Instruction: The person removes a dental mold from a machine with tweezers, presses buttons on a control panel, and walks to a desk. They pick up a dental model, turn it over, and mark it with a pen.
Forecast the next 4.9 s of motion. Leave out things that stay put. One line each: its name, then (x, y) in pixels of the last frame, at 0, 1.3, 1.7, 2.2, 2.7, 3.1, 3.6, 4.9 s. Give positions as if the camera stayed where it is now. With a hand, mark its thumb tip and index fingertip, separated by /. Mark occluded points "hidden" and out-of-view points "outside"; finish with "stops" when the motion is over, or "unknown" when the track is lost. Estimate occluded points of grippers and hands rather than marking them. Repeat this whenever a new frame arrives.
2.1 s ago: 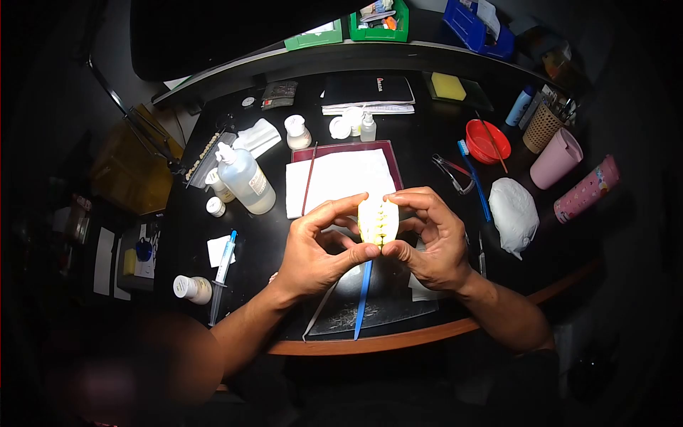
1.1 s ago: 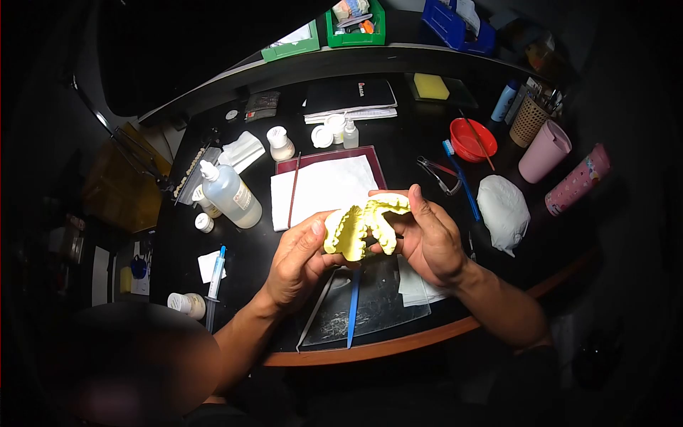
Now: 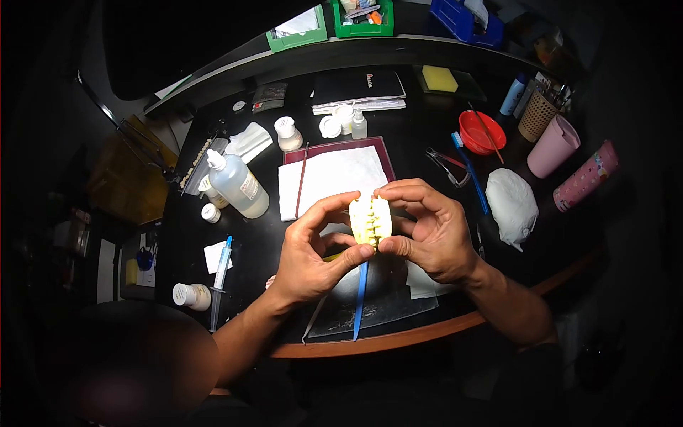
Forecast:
yellow upper dental cast: (360, 221) (362, 218) (358, 225) (342, 225) (349, 226) hidden hidden hidden
yellow lower dental cast: (382, 221) (383, 219) (382, 225) (358, 230) (355, 236) (361, 235) (364, 236) (367, 237)
folded white paper slips: (298, 25) (298, 25) (298, 25) (298, 25) (298, 25) (286, 10) stops
left hand: (373, 250)/(358, 195) (369, 248)/(360, 189) (367, 245)/(365, 203) (360, 249)/(350, 196) (343, 251)/(340, 196) (349, 253)/(342, 199) (353, 253)/(344, 200) (355, 255)/(347, 201)
right hand: (379, 250)/(378, 197) (376, 251)/(380, 196) (368, 259)/(385, 190) (376, 254)/(375, 218) (317, 63)/(292, 41) (296, 44)/(285, 25) (308, 36)/(297, 22) (314, 29)/(304, 11)

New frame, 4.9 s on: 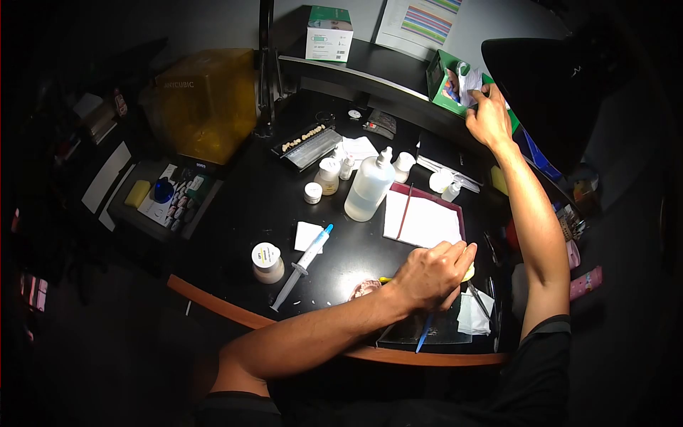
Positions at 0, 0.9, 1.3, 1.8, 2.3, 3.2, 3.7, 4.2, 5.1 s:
yellow upper dental cast: hidden (454, 242) (443, 231) (455, 250) (455, 262) (458, 269) (457, 269) hidden hidden
yellow lower dental cast: (468, 273) (462, 252) (458, 237) (459, 263) (455, 275) (458, 280) (456, 278) (459, 273) (462, 274)
folded white paper slips: (470, 83) (461, 82) (466, 90) (466, 90) (466, 90) (466, 90) (466, 90) (466, 90) (458, 70)
left hand: (449, 284)/(468, 244) (456, 259)/(463, 224) (459, 244)/(457, 217) (458, 269)/(468, 232) (452, 279)/(472, 249) (453, 282)/(475, 257) (448, 281)/(469, 255) (444, 280)/(465, 257) (446, 275)/(463, 255)
right hand: (473, 110)/(472, 91) (475, 130)/(463, 96) (496, 215)/(489, 191) (466, 274)/(472, 246) (465, 283)/(469, 260) (464, 285)/(467, 262) (463, 281)/(463, 260) (476, 106)/(478, 97) (471, 71)/(471, 49)

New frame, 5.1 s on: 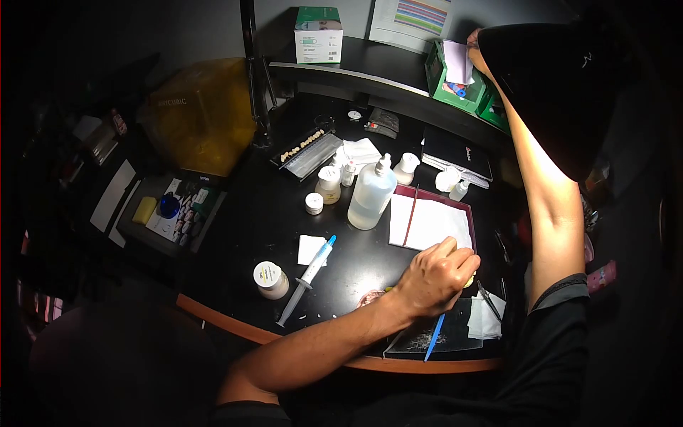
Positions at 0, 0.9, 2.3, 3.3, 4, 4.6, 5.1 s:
yellow upper dental cast: hidden hidden (465, 263) (470, 270) (466, 273) (467, 274) (475, 274)
folded white paper slips: (457, 62) hidden (458, 72) hidden (501, 118) stops
left hand: (454, 282)/(471, 262) (456, 277)/(468, 263) (453, 274)/(466, 253) (464, 288)/(478, 257) (472, 293)/(480, 263) stops
right hand: (471, 61)/(469, 38) (456, 79)/(454, 44) (467, 99)/(464, 76) (473, 289)/(484, 259) (465, 293)/(478, 260) (465, 294)/(478, 261) (478, 295)/(490, 266)

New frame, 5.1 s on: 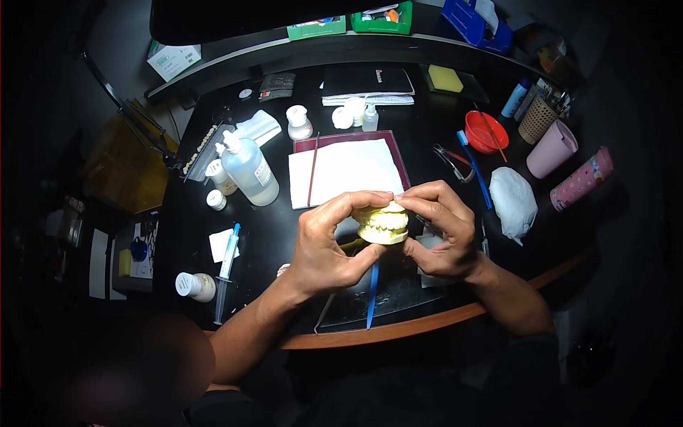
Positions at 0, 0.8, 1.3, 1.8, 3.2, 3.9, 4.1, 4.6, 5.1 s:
yellow upper dental cast: (382, 217) (375, 221) (373, 225) (341, 183) (369, 215) (365, 216) (365, 216) (365, 218) (365, 225)
yellow lower dental cast: (382, 235) (378, 238) (378, 241) (349, 202) (372, 231) (373, 232) (372, 233) (372, 233) (375, 240)
left hand: (380, 242)/(386, 201) (390, 247)/(387, 205) (392, 247)/(383, 208) (367, 210)/(345, 171) (379, 232)/(379, 195) (383, 237)/(370, 191) (384, 238)/(369, 186) (388, 235)/(371, 180) (383, 241)/(378, 188)
right hand: (404, 240)/(398, 201) (393, 241)/(388, 200) (393, 244)/(385, 203) (392, 231)/(391, 191) (394, 232)/(390, 205) (393, 233)/(388, 206) (392, 234)/(388, 206) (392, 237)/(384, 210) (392, 241)/(382, 214)

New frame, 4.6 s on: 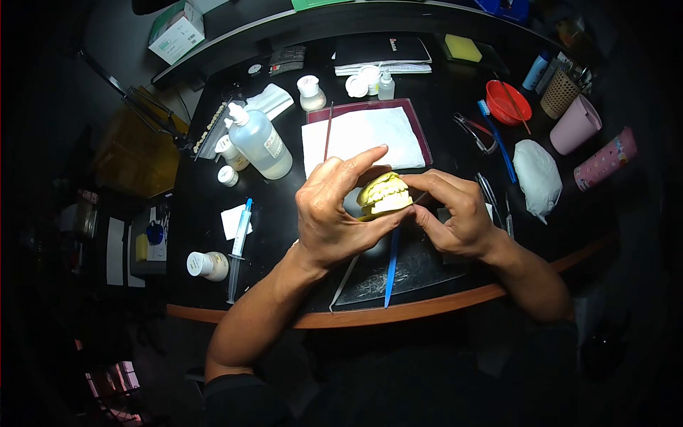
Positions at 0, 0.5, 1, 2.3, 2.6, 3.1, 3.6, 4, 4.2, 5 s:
yellow upper dental cast: (382, 188) (383, 196) (383, 192) (400, 184) (404, 187) (404, 187) (404, 187) (399, 185) (399, 185) (393, 184)
left hand: (407, 206)/(387, 146) (402, 213)/(396, 154) (407, 212)/(394, 155) (397, 228)/(400, 167) (397, 233)/(397, 167) (397, 232)/(396, 167) (394, 228)/(394, 168) (395, 223)/(397, 168) (391, 220)/(399, 167) (394, 212)/(398, 164)
right hand: (411, 209)/(402, 180) (412, 214)/(401, 184) (414, 214)/(405, 184) (422, 217)/(417, 170) (425, 218)/(418, 173) (425, 218)/(417, 173) (423, 218)/(415, 175) (423, 210)/(415, 172) (421, 209)/(414, 172) (418, 206)/(411, 168)

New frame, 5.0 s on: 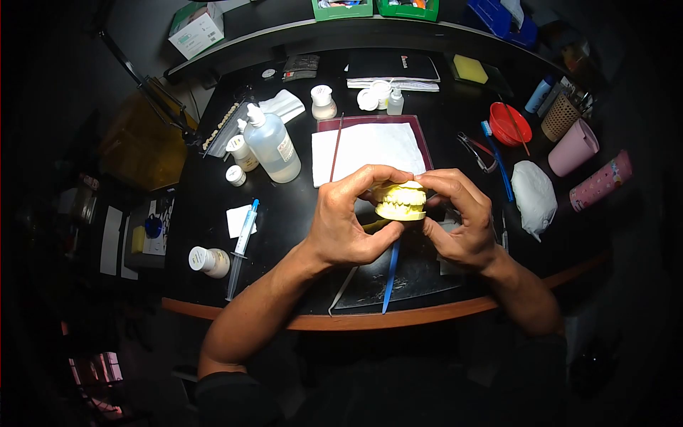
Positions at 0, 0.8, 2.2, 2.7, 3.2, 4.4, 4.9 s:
yellow upper dental cast: (399, 194) (400, 194) (396, 202) (397, 203) (396, 204) (382, 213) (397, 207)
yellow lower dental cast: (400, 212) (402, 212) (402, 220) (403, 221) (402, 222) (405, 192) (405, 189)
left hand: (399, 221)/(406, 176) (401, 222)/(405, 176) (401, 227)/(404, 184) (403, 225)/(408, 187) (403, 226)/(407, 186) (395, 186)/(396, 174) (382, 182)/(396, 174)
right hand: (421, 217)/(418, 180) (421, 218)/(417, 178) (414, 223)/(412, 181) (414, 225)/(411, 182) (414, 225)/(411, 183) (410, 225)/(416, 175) (418, 214)/(419, 172)

